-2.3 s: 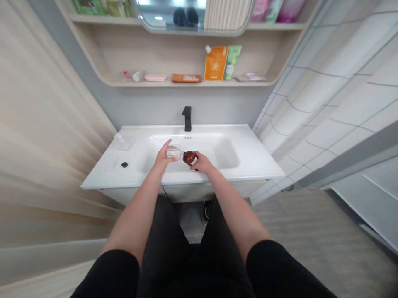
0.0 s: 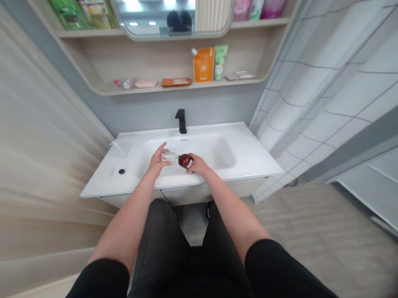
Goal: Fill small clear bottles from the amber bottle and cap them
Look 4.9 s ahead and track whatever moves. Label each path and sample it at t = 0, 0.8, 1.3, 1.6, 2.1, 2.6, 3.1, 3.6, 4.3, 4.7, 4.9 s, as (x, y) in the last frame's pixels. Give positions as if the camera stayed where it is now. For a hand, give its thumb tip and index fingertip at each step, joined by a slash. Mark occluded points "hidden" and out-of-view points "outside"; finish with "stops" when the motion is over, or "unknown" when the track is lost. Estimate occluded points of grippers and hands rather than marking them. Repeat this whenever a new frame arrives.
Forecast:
small clear bottle: (170, 157) (170, 155) (170, 153) (171, 152) (172, 149) (174, 148) (174, 146) (176, 144) (180, 141) stops
left hand: (173, 162)/(166, 143) (173, 162)/(169, 141) (173, 159)/(170, 139) (175, 158)/(171, 137) (175, 157)/(173, 135) (176, 155)/(175, 134) (176, 154)/(178, 132) (178, 153)/(181, 131) (179, 152)/(186, 130) stops

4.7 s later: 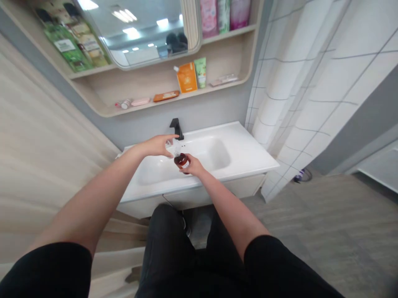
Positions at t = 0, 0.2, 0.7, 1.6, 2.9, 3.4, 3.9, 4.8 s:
amber bottle with white label: (182, 162) (182, 162) (182, 162) (182, 161) (185, 161) (207, 152) (249, 146) (246, 147)
small clear bottle: (173, 147) (173, 146) (175, 146) (177, 145) (162, 161) (161, 164) (164, 164) (169, 166)
left hand: (172, 157)/(179, 137) (173, 156)/(180, 137) (174, 156)/(182, 136) (176, 155)/(184, 136) (166, 167)/(158, 163) (165, 168)/(158, 165) (166, 168)/(161, 165) (170, 172)/(166, 166)
right hand: (180, 171)/(181, 156) (180, 171)/(181, 156) (179, 170)/(181, 155) (179, 170)/(181, 155) (180, 169)/(184, 156) (201, 158)/(208, 147) (241, 148)/(250, 141) (178, 178)/(178, 164)

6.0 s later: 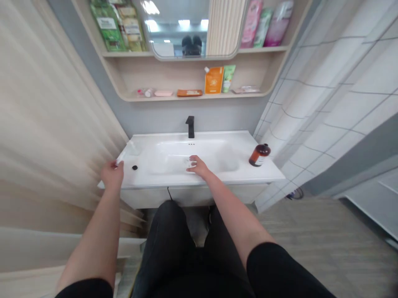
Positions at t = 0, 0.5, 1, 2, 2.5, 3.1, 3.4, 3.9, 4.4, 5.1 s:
small clear bottle: (190, 164) (192, 162) (189, 163) (189, 163) (189, 163) (189, 163) (186, 163) (121, 158) (125, 157) (125, 157)
white pump cap: (118, 163) (175, 158) (180, 162) (180, 162) (181, 163) (181, 162) (186, 156) (117, 152) stops
black screw cap: (134, 167) (134, 167) (134, 167) (134, 167) (134, 167) (134, 167) (134, 167) (134, 167) (152, 167) (176, 167)
left hand: (122, 165)/(118, 165) (177, 160)/(177, 159) (182, 165)/(184, 158) (183, 165)/(183, 160) (183, 165)/(183, 159) (184, 164)/(183, 163) (186, 166)/(183, 157) (128, 162)/(115, 158) (134, 164)/(130, 160) (179, 170)/(179, 166)
right hand: (187, 170)/(190, 159) (188, 169)/(190, 157) (185, 170)/(188, 158) (185, 170)/(187, 158) (185, 171)/(187, 158) (185, 170)/(187, 158) (188, 161)/(188, 154) (187, 164)/(187, 160) (188, 165)/(187, 162) (240, 156)/(253, 155)

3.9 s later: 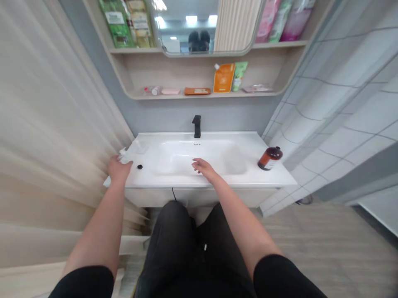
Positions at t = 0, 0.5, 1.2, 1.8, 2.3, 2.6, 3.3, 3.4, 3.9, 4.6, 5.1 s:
amber bottle with white label: (269, 158) (269, 158) (269, 158) (237, 156) (194, 164) (193, 165) (192, 166) (193, 166) (193, 166) (154, 164) (124, 162)
black screw cap: (140, 166) (157, 167) (181, 168) (182, 161) (190, 153) (190, 155) (190, 155) (190, 155) (190, 155) (149, 156) (117, 156)
left hand: (133, 162)/(120, 157) (139, 164)/(135, 159) (183, 171)/(184, 167) (186, 163)/(183, 161) (191, 154)/(191, 151) (193, 156)/(193, 153) (188, 155)/(189, 146) (188, 155)/(189, 147) (191, 156)/(189, 148) (162, 163)/(149, 154) (132, 162)/(112, 153)
right hand: (193, 166)/(192, 161) (194, 166)/(192, 163) (249, 159)/(262, 158) (231, 159)/(239, 152) (188, 168)/(192, 155) (188, 169)/(191, 157) (187, 170)/(190, 157) (188, 170)/(191, 157) (188, 170)/(190, 156) (184, 175)/(187, 156) (187, 171)/(187, 163)

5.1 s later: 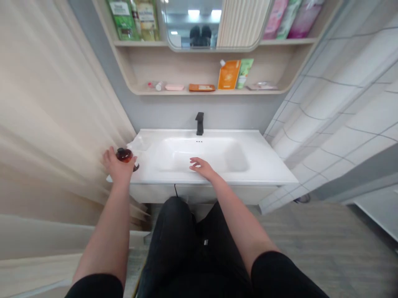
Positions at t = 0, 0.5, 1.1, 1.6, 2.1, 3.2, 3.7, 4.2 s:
amber bottle with white label: (127, 158) (126, 160) (127, 158) (193, 163) hidden (193, 165) stops
black screw cap: (121, 151) (119, 152) (120, 151) (192, 157) (190, 155) (189, 154) (174, 151) hidden
left hand: (135, 158)/(116, 149) (183, 165)/(184, 164) (136, 158)/(119, 151) (196, 166)/(192, 153) (196, 157)/(192, 153) (196, 155)/(193, 153) (177, 144)/(177, 149) unknown
right hand: (190, 167)/(189, 160) (192, 166)/(191, 163) (192, 166)/(191, 163) (188, 176)/(187, 158) unknown

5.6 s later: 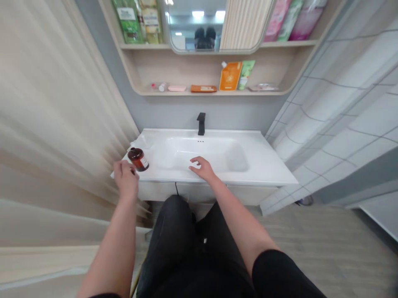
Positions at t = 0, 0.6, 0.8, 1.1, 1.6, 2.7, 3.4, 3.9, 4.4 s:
small clear bottle: (139, 148) (139, 148) (139, 148) (139, 148) (139, 148) (139, 148) (106, 134) (198, 157) (203, 161)
white pump cap: (132, 145) (132, 145) (132, 145) (132, 145) (132, 145) (132, 145) (92, 136) (192, 153) (196, 157)
black screw cap: (133, 171) (195, 172) (196, 174) (196, 173) (219, 165) (264, 164) stops
left hand: (128, 161)/(130, 163) (195, 158)/(195, 162) (195, 159)/(197, 161) (187, 156)/(196, 160) (186, 164)/(185, 166) (126, 128)/(123, 131) (104, 135)/(95, 134) (196, 157)/(194, 153) (201, 161)/(196, 157)
right hand: (188, 168)/(189, 162) (195, 177)/(189, 169) (195, 179)/(189, 171) (193, 177)/(190, 171) (220, 169)/(218, 164) (211, 168)/(210, 165) (213, 166)/(212, 165) (202, 169)/(205, 152) (199, 169)/(201, 157)

